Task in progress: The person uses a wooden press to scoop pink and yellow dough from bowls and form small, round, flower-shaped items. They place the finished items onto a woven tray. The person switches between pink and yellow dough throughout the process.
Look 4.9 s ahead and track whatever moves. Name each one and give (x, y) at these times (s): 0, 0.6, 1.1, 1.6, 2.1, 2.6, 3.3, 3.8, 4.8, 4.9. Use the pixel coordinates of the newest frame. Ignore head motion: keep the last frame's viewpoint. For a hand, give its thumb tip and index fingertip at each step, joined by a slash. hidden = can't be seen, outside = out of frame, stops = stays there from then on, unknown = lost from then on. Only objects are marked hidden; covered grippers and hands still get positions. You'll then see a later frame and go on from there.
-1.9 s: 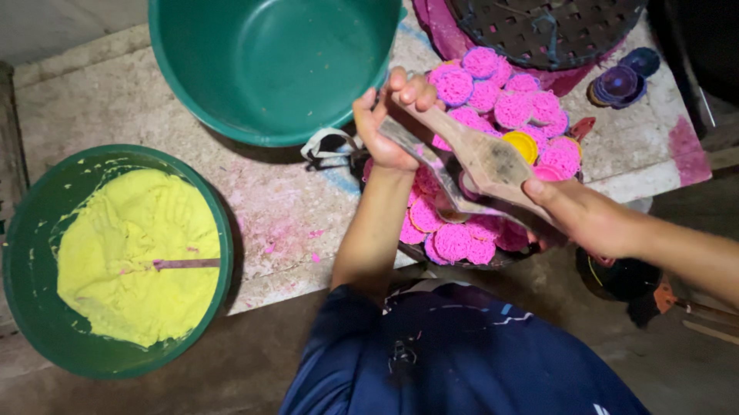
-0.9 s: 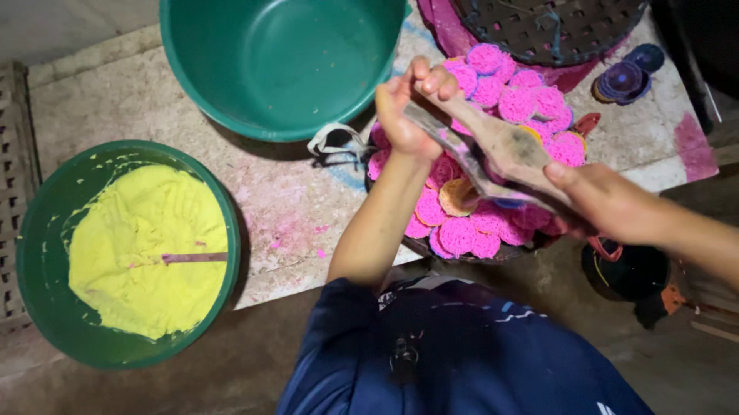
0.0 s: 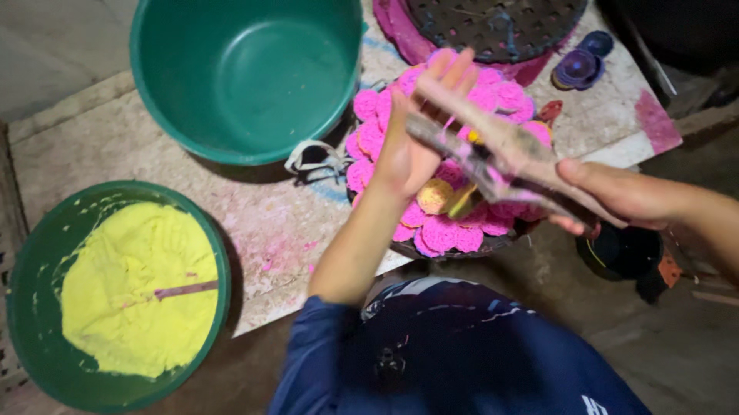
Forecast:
wooden dough press: (506, 159) (514, 144) (515, 143) (523, 136) (525, 110) (435, 265) outside (6, 410) outside outside
thin wooden spatula: (184, 290) (184, 290) (184, 290) (184, 290) (184, 290) (184, 290) (184, 290) (146, 313) (177, 343) (138, 362)
left hand: (399, 97)/(443, 72) (405, 76)/(433, 94) (413, 72)/(436, 91) (427, 63)/(446, 83) (458, 140)/(470, 133) (477, 255)/(476, 235) outside (71, 408)/(57, 403) outside outside
right hand: (564, 167)/(563, 218) (558, 148)/(569, 192) (558, 145)/(569, 188) (569, 142)/(574, 173) (578, 135)/(576, 167) (524, 291)/(511, 216) outside (148, 326)/(148, 304) (171, 356)/(167, 349) (126, 381)/(119, 379)

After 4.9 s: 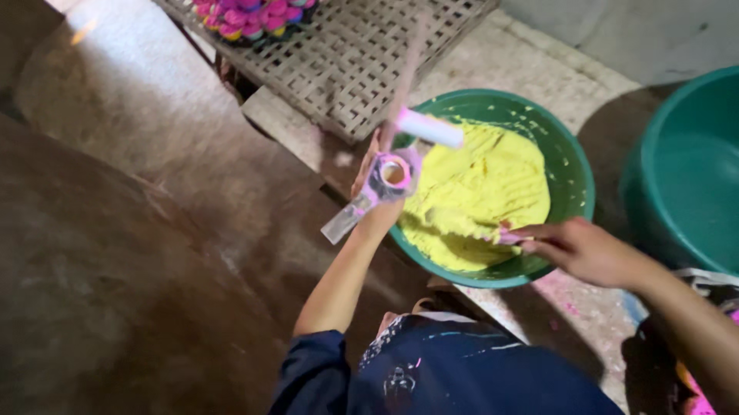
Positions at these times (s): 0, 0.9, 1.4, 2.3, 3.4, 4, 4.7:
wooden dough press: (396, 150) (461, 186) (487, 188) (433, 156) (434, 115) outside outside
thin wooden spatula: (502, 236) (528, 210) (513, 210) (531, 202) (467, 226) (498, 202) (498, 202)
left hand: (413, 167)/(388, 136) (467, 215)/(469, 204) (481, 222)/(484, 173) (461, 180)/(452, 144) (446, 160)/(444, 152) outside outside
right hand: (518, 247)/(498, 235) (607, 234)/(585, 224) (550, 234)/(534, 217) (605, 240)/(558, 213) (499, 232)/(500, 192) outside outside

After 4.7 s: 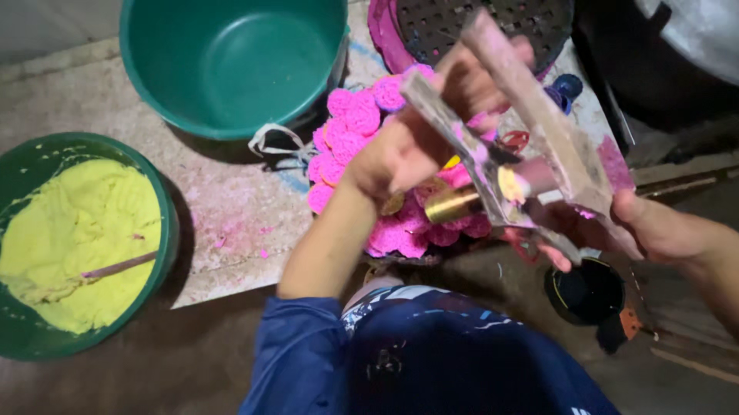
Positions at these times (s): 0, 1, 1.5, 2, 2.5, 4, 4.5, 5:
wooden dough press: (531, 173) (459, 103) (468, 97) (473, 98) (485, 96) (473, 144) (395, 258) (295, 393)
left hand: (419, 193)/(492, 74) (370, 46)/(384, 55) (378, 36)/(394, 46) (390, 32)/(405, 45) (422, 81)/(454, 110) (421, 159)/(426, 139) (430, 266)/(435, 247) (271, 395)/(287, 365)
right hand: (620, 207)/(528, 205) (499, 116)/(501, 150) (504, 110)/(516, 147) (513, 107)/(526, 151) (525, 115)/(530, 156) (517, 166)/(521, 197) (459, 297)/(459, 236) (339, 395)/(365, 352)

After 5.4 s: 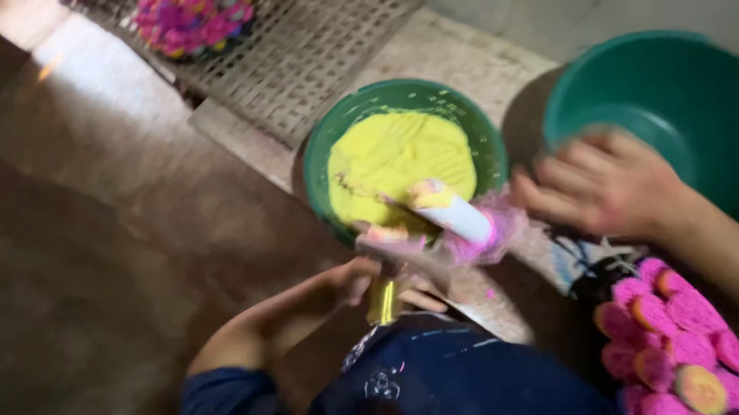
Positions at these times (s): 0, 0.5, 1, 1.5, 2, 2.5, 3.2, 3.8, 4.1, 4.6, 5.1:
wooden dough press: (430, 236) (308, 149) (306, 146) (361, 152) (394, 166) (377, 160) (347, 134) (348, 113) (321, 96) (606, 240) outside
thin wooden spatula: (387, 201) (397, 185) (386, 177) (447, 172) (429, 185) (424, 185) (434, 163) (415, 153) (414, 183) (405, 176) (405, 176)
left hand: (397, 275)/(436, 261) (331, 164)/(328, 157) (335, 162)/(332, 156) (374, 172)/(356, 130) (396, 190)/(391, 166) (388, 177)/(377, 149) (370, 161)/(354, 125) (369, 139)/(348, 110) (342, 118)/(318, 102) (525, 286)/(550, 257) outside
right hand: (541, 187)/(522, 178) (401, 186)/(398, 181) (391, 182)/(374, 173) (437, 166)/(427, 168) (449, 189)/(444, 186) (437, 187)/(432, 182) (452, 174)/(438, 161) (414, 166)/(410, 143) (414, 194)/(404, 172) outside outside

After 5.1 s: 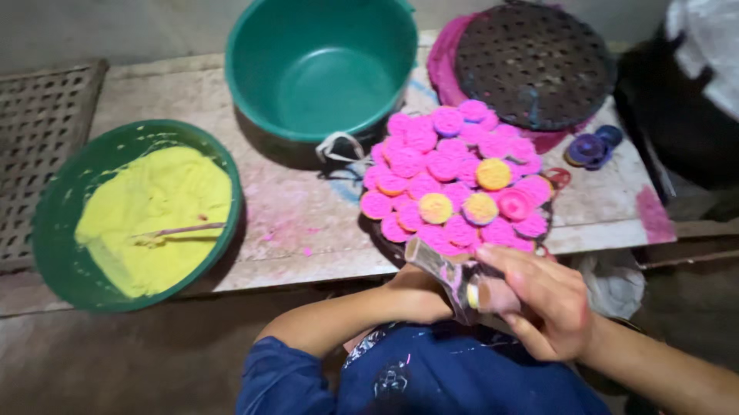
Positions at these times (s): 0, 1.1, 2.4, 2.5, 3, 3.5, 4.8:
wooden dough press: (476, 294) (637, 193) (497, 193) (498, 203) (516, 184) (500, 182) (520, 168)
round tray of pink and yellow dough flowers: (456, 184) (466, 203) stops
left hand: (477, 310)/(489, 275) (405, 254)/(378, 229) (406, 115)/(451, 100) (412, 110)/(477, 81) (433, 116)/(455, 106) (421, 109)/(439, 108) (444, 95)/(482, 94)
right hand: (498, 315)/(502, 271) (617, 270)/(594, 201) (574, 233)/(503, 238) (566, 234)/(509, 252) (576, 210)/(551, 248) (543, 209)/(530, 238) (563, 191)/(556, 221)

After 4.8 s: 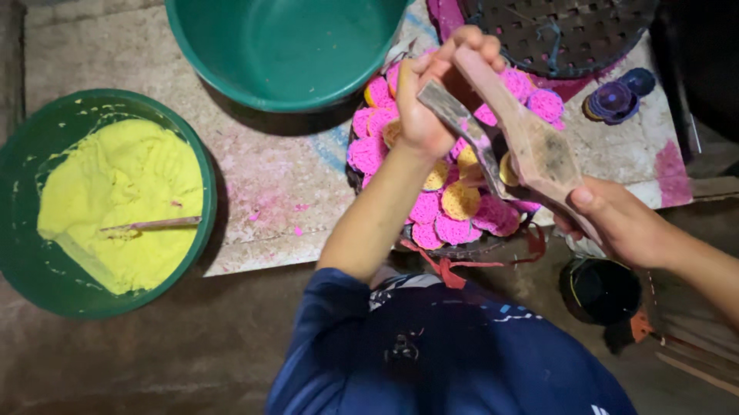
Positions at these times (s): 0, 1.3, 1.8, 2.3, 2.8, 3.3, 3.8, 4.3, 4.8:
wooden dough press: (525, 159) (593, 177) (595, 203) hidden hidden hidden hidden hidden hidden
green bowl of yellow dough: (102, 203) (102, 203) (102, 203) (102, 203) (102, 203) (112, 276) (69, 294) outside outside
empty green basin: (286, 35) (286, 35) (286, 35) (286, 35) (286, 35) (242, 38) outside outside outside
left hand: (427, 62)/(479, 59) (369, 224)/(362, 202) (305, 271)/(291, 252) (30, 400)/(17, 384) outside (15, 338)/(10, 317) outside outside outside
right hand: (577, 189)/(563, 215) (579, 211)/(629, 208) (608, 221)/(625, 200) (210, 337)/(219, 338) (224, 201)/(243, 199) (246, 154)/(241, 147) (21, 190)/(30, 205) outside outside

